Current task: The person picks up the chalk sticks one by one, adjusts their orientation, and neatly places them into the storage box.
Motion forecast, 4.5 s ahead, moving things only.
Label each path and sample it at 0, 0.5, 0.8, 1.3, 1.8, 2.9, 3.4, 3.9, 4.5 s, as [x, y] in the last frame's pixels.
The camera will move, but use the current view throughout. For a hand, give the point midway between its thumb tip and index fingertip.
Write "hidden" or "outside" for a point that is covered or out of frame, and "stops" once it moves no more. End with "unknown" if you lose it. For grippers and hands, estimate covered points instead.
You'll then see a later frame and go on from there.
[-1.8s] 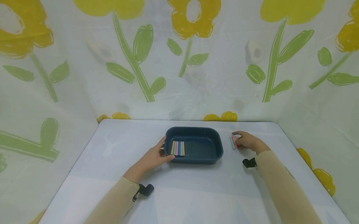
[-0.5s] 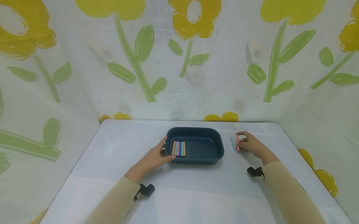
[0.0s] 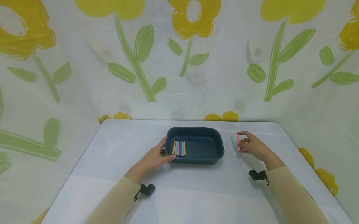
pink chalk stick: [238, 142] [237, 140] [234, 137] [224, 134] [211, 133] [192, 142] [189, 146] [188, 148] [187, 148]
right hand: [237, 140] [236, 137] [232, 134] [222, 131] [210, 129] [190, 140] [187, 144] stops

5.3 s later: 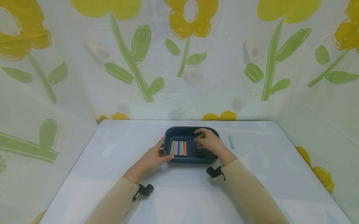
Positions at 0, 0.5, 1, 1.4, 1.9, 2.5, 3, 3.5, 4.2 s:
right hand: [193, 137] [208, 131] [224, 129] [230, 131] [231, 134] [231, 138] [229, 140] [230, 140] [226, 133]

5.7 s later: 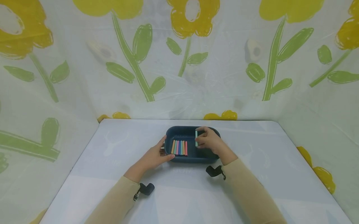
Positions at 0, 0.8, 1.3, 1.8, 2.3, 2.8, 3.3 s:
mint green chalk stick: [196, 138] [191, 145] [190, 146] [190, 147] stops
right hand: [195, 135] [188, 142] [188, 144] stops

